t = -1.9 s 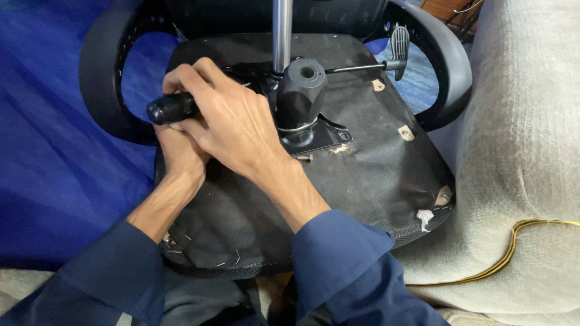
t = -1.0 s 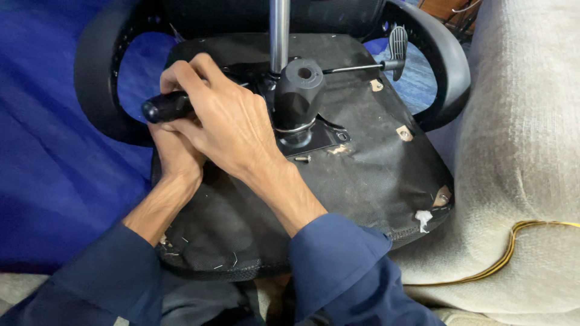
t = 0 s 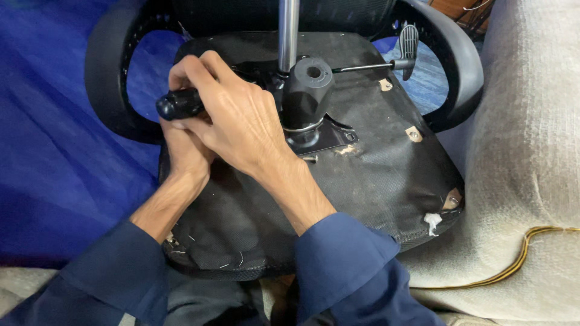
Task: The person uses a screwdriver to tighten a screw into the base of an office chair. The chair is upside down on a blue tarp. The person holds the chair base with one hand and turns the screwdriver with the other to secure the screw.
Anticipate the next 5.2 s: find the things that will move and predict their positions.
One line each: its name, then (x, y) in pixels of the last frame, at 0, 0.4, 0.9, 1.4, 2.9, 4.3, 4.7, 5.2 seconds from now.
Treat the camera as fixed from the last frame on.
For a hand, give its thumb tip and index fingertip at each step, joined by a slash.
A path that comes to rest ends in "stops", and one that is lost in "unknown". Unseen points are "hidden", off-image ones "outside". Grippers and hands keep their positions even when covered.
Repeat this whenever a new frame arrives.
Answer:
black-handled screwdriver: (190, 101) (188, 100) (192, 101) (190, 103) (180, 108) (192, 109) (181, 111) (184, 106)
left hand: (200, 93)/(203, 83) (217, 100)/(208, 87) (217, 100)/(208, 87) (197, 94)/(205, 88) (216, 109)/(212, 85) (217, 110)/(203, 102) (201, 115)/(187, 101) (175, 106)/(193, 100)
right hand: (175, 117)/(178, 80) (180, 117)/(180, 80) (180, 124)/(186, 84) (179, 123)/(184, 82) (180, 124)/(174, 88) (182, 125)/(183, 93) (175, 128)/(169, 87) (177, 132)/(181, 81)

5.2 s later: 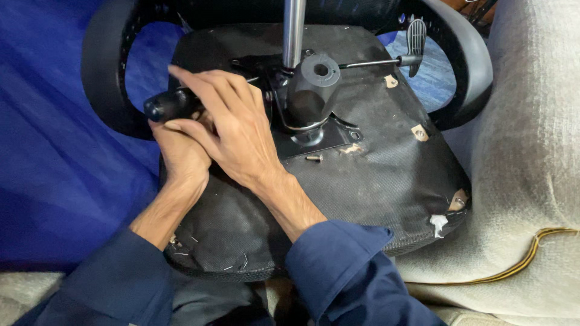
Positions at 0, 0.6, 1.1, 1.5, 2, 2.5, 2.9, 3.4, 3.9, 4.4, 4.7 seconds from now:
left hand: (174, 101)/(193, 95) (189, 105)/(182, 87) (215, 108)/(199, 99) (207, 106)/(206, 84) (201, 107)/(184, 88) (215, 108)/(201, 100) (201, 103)/(192, 91) (198, 105)/(185, 93) (210, 108)/(190, 97) (212, 102)/(203, 98) (194, 97)/(197, 72)
right hand: (176, 128)/(180, 75) (177, 127)/(174, 83) (179, 125)/(182, 90) (179, 126)/(176, 90) (175, 126)/(173, 85) (177, 124)/(183, 89) (173, 122)/(166, 85) (176, 124)/(175, 81) (178, 126)/(178, 84) (178, 123)/(175, 88) (175, 122)/(173, 85)

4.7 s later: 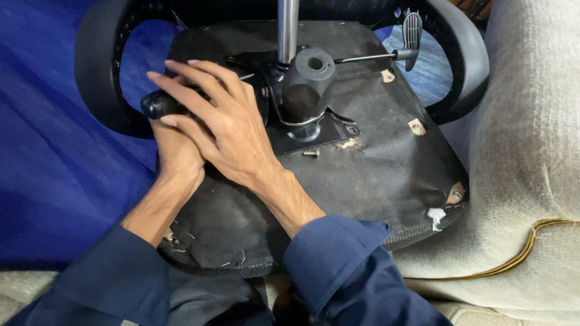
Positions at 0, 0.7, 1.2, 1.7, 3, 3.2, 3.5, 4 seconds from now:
black-handled screwdriver: (175, 101) (177, 104) (169, 110) (164, 109) (162, 107) (167, 106) (162, 102) (162, 102)
left hand: (188, 97)/(190, 72) (210, 96)/(206, 70) (199, 98)/(200, 76) (192, 97)/(194, 77) (174, 101)/(180, 87) (200, 105)/(189, 89) (159, 93)/(178, 78) (169, 98)/(183, 85)
right hand: (168, 122)/(165, 84) (169, 122)/(164, 88) (156, 123)/(149, 90) (155, 123)/(145, 90) (148, 128)/(132, 86) (157, 126)/(147, 89) (152, 119)/(133, 80) (152, 116)/(126, 73)

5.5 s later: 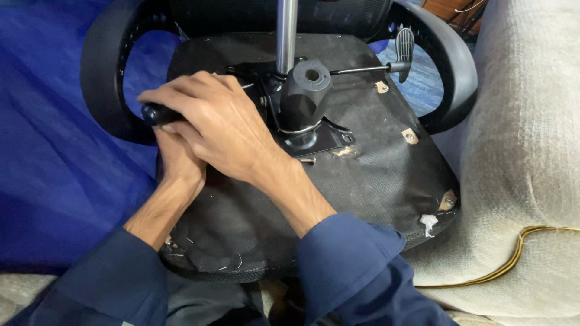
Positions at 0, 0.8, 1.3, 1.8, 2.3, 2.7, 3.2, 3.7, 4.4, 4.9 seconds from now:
black-handled screwdriver: (170, 113) (171, 113) (172, 118) (177, 114) (174, 110) (179, 108) (184, 103) (184, 108) (179, 113) (182, 116)
left hand: (171, 104)/(187, 92) (160, 103)/(184, 94) (167, 112)/(181, 101) (178, 110)/(184, 99) (195, 106)/(191, 92) (204, 107)/(198, 98) (208, 103)/(202, 94) (205, 102)/(199, 92) (208, 107)/(194, 92) (202, 112)/(190, 95)
right hand: (164, 125)/(146, 93) (158, 136)/(144, 98) (155, 138)/(140, 96) (161, 139)/(150, 99) (170, 132)/(145, 84) (175, 128)/(168, 90) (172, 125)/(178, 87) (176, 126)/(166, 87) (169, 126)/(150, 94) (175, 134)/(150, 99)

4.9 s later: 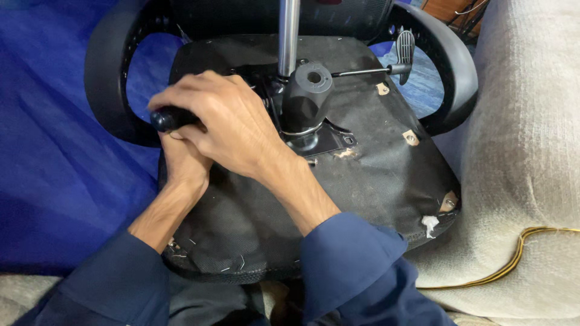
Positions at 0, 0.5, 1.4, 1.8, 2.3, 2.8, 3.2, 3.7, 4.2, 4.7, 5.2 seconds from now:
black-handled screwdriver: (183, 117) (185, 112) (184, 112) (185, 120) (183, 112) (182, 116) (185, 110) (185, 120) (203, 108) (223, 121) (224, 136)
left hand: (203, 113)/(191, 96) (216, 110)/(193, 87) (213, 114)/(203, 100) (207, 114)/(203, 87) (214, 114)/(204, 98) (218, 113)/(206, 94) (215, 111)/(199, 93) (213, 117)/(190, 92) (202, 103)/(211, 106) (215, 109)/(220, 119) (234, 107)/(242, 119)
right hand: (176, 134)/(151, 100) (180, 129)/(167, 96) (187, 131)/(162, 92) (186, 137)/(154, 94) (177, 123)/(153, 84) (181, 127)/(156, 95) (185, 129)/(158, 88) (182, 135)/(148, 96) (196, 120)/(202, 90) (189, 131)/(225, 97) (213, 130)/(212, 148)

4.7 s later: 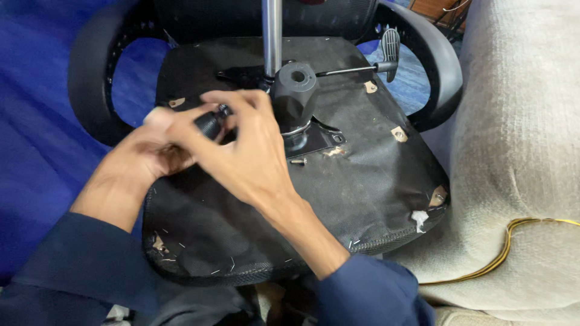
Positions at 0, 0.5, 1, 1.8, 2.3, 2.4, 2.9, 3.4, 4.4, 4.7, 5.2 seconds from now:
black-handled screwdriver: (212, 123) (212, 138) (215, 141) (218, 138) (215, 138) (215, 145) (215, 134) (212, 132) stops
left hand: (204, 111)/(209, 121) (222, 109)/(231, 121) (223, 112)/(236, 120) (227, 110)/(234, 126) (223, 105)/(237, 117) (227, 111)/(237, 122) (222, 107)/(239, 120) (218, 102)/(244, 113) (205, 94)/(239, 115) (216, 96)/(226, 115) (218, 101)/(236, 117)
right hand: (176, 133)/(212, 99) (201, 132)/(201, 149) (204, 132)/(204, 154) (206, 122)/(216, 159) (209, 117)/(207, 155) (204, 128)/(217, 165) (222, 120)/(206, 150) (218, 121)/(204, 140) (197, 124)/(194, 144) (201, 118)/(196, 156) (210, 117)/(201, 140)

